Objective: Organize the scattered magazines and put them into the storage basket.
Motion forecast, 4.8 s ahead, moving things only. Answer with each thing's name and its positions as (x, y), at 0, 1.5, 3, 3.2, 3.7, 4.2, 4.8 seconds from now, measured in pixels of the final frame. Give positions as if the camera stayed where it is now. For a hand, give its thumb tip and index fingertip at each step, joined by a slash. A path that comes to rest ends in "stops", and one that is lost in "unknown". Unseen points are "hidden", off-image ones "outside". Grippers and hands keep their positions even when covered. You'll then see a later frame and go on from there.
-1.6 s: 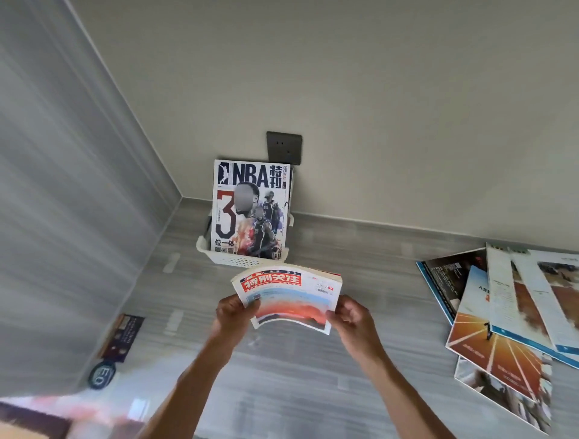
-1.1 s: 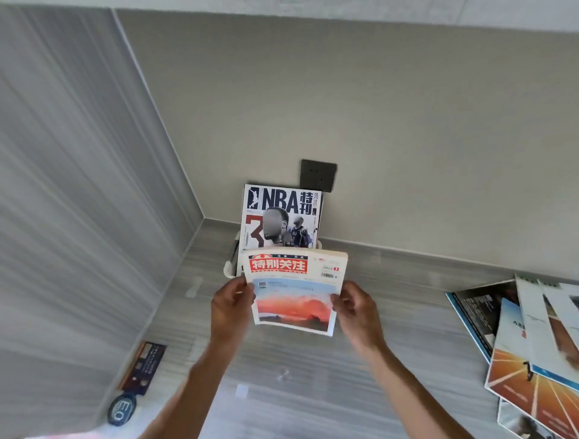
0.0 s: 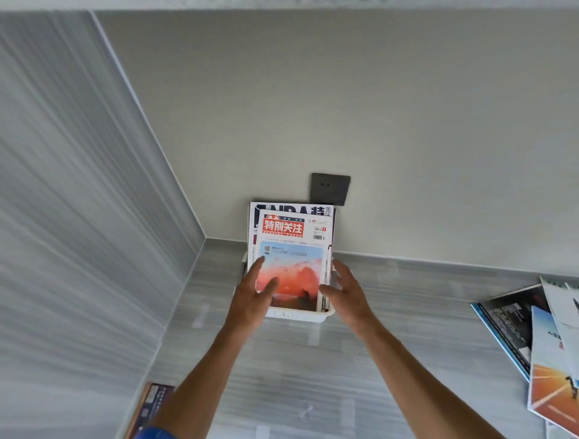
magazine with pink cover and orange back: (555, 371) (518, 406) (388, 346) (349, 349) (288, 282) (287, 261) (286, 260)
left hand: (281, 275)/(268, 256) outside/(499, 423) (406, 369)/(409, 349) (364, 371)/(363, 343) (247, 280)/(245, 272) (262, 268)/(256, 243) (336, 326)/(327, 289)
right hand: (318, 291)/(324, 259) outside (436, 403)/(438, 365) (400, 375)/(396, 356) (332, 297)/(335, 302) (322, 299)/(313, 274) (386, 360)/(385, 329)

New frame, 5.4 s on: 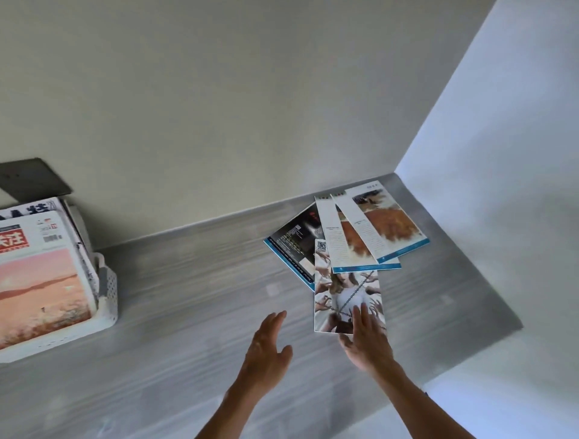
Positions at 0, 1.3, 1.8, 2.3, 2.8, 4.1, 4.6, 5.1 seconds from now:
magazine with woman and reaching hands: (348, 294) (261, 360) (221, 344) (162, 372) (42, 296) (24, 279) stops
left hand: (287, 344)/(283, 308) (270, 366)/(270, 357) (168, 370)/(176, 362) (86, 405)/(95, 394) outside (184, 337)/(188, 310) (304, 309)/(302, 289) (308, 308)/(311, 293)
right hand: (339, 331)/(357, 305) (274, 379)/(270, 364) (236, 362)/(242, 325) (191, 367)/(180, 374) (68, 294)/(53, 295) (260, 322)/(262, 303) (352, 290)/(354, 273) (359, 258)/(375, 236)

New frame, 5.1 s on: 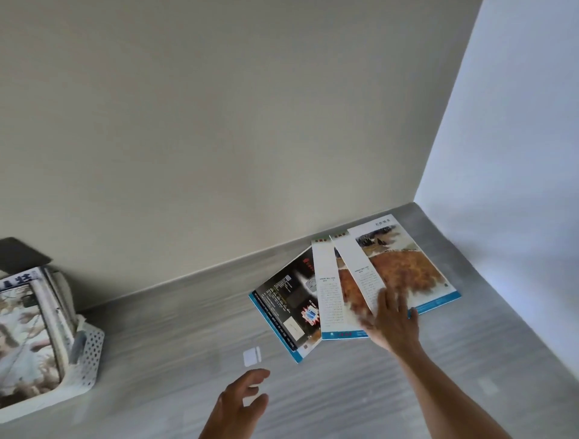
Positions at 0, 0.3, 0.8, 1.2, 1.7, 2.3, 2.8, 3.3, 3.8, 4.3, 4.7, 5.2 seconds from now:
white magazine with red calligraphy: (396, 267) (324, 326) (251, 435) outside (72, 406) (30, 432) outside outside (26, 334) (36, 426) outside outside
white plastic storage basket: (59, 385) (59, 385) (59, 385) (59, 385) (59, 385) (59, 385) (59, 385) (59, 385) (16, 412) outside outside outside
magazine stack with NBA cover: (23, 277) (23, 277) (23, 277) (23, 277) (23, 277) (23, 277) (23, 277) outside outside outside outside (24, 421)
left hand: (264, 398)/(270, 377) (240, 427)/(247, 407) outside outside outside outside outside outside outside outside outside outside
right hand: (355, 319)/(378, 289) (300, 416)/(319, 360) outside/(265, 435) outside outside outside outside outside (32, 422)/(33, 390) outside outside/(48, 404) outside

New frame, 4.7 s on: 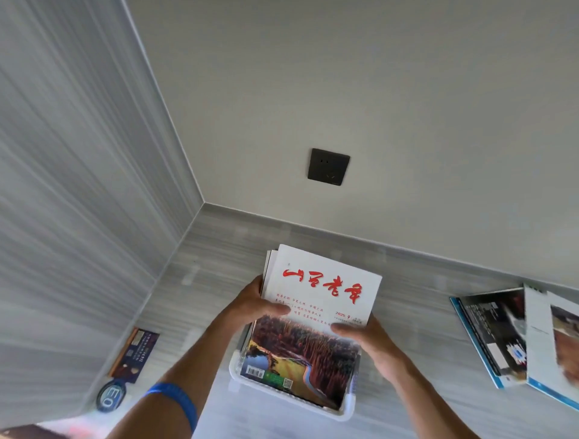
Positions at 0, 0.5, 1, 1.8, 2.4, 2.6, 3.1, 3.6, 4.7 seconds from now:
white magazine with red calligraphy: (309, 326) (309, 343) (310, 335) (312, 304) (314, 308) (314, 305) (323, 306) stops
white magazine with red calligraphy: (554, 344) (554, 344) (554, 344) (554, 344) (554, 344) (554, 344) (554, 344) (554, 349) (476, 411)
white plastic storage basket: (291, 398) (291, 398) (291, 398) (307, 365) (311, 372) (321, 372) (325, 369) (314, 372) (314, 372)
magazine stack with NBA cover: (270, 267) (315, 305) (322, 264) (321, 233) stops
left hand: (290, 315)/(279, 283) (279, 341)/(273, 293) (291, 321)/(286, 287) (254, 349)/(272, 315) (274, 349)/(269, 321) (287, 327)/(277, 299) (299, 345)/(279, 320) (496, 407)/(483, 359) outside
right hand: (327, 332)/(334, 302) (333, 362)/(343, 333) (330, 346)/(338, 319) (357, 353)/(350, 344) (361, 350)/(358, 343) (364, 355)/(371, 345) (432, 390)/(434, 379) (540, 388)/(558, 367) outside

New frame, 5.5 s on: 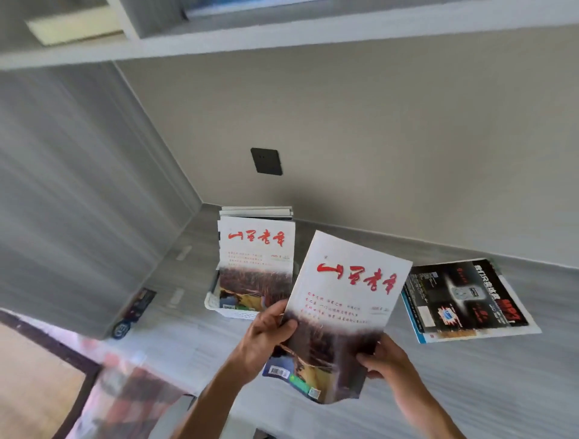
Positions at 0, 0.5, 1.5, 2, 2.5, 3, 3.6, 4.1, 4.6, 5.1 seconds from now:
white magazine with red calligraphy: (337, 317) (250, 245) (246, 261) stops
magazine with pink title and black back: (466, 296) (466, 296) (466, 296) (445, 300) (385, 346) (348, 324) (283, 299) (243, 253) (246, 267) (246, 267)
white magazine with red calligraphy: (479, 334) (479, 334) (479, 334) (479, 334) (479, 334) (479, 334) (479, 334) (479, 334) (479, 334) (465, 304)
left hand: (291, 321)/(298, 305) (206, 260)/(208, 246) (324, 342)/(329, 316) (329, 369)/(342, 351) (361, 398)/(366, 373) (364, 375)/(361, 343) (268, 301)/(270, 298) (208, 258)/(209, 252) (213, 279)/(213, 274) (324, 333)/(331, 315)
right hand: (348, 359)/(354, 337) (274, 263)/(274, 262) (394, 365)/(396, 357) (391, 359)/(414, 331) (397, 384)/(412, 376) (363, 351)/(371, 358) (304, 315)/(310, 294) (266, 266)/(264, 267) (291, 287)/(299, 273) (404, 331)/(428, 309)

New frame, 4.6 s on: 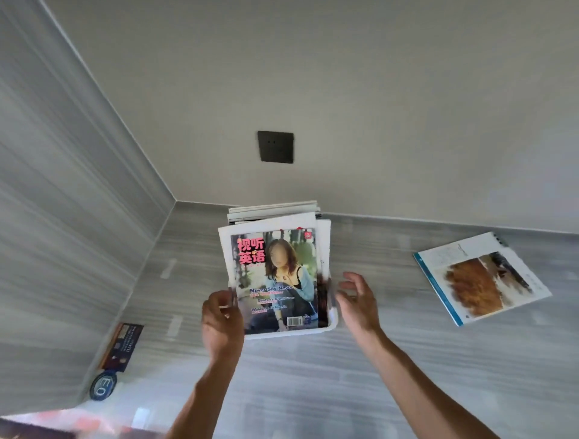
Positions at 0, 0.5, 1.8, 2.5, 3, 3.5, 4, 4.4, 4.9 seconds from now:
white magazine with red calligraphy: (482, 277) (484, 277) (452, 350) (375, 333) (289, 268) (282, 279) (300, 302) (297, 319) (302, 320)
magazine stack with NBA cover: (273, 208) (273, 208) (273, 208) (273, 208) (274, 209) (274, 209) (299, 234) (296, 281) (299, 283)
left hand: (245, 304)/(244, 297) (391, 345)/(392, 321) (482, 411)/(471, 357) (350, 344)/(347, 330) (243, 279)/(244, 267) (255, 282)/(244, 250) (271, 307)/(261, 274) (268, 322)/(263, 293) (267, 330)/(263, 299)
right hand: (340, 297)/(344, 279) (453, 321)/(470, 295) (483, 360)/(488, 371) (410, 332)/(405, 322) (331, 262)/(325, 251) (300, 269)/(311, 242) (316, 295)/(324, 275) (314, 326)/(319, 301) (316, 323)/(324, 313)

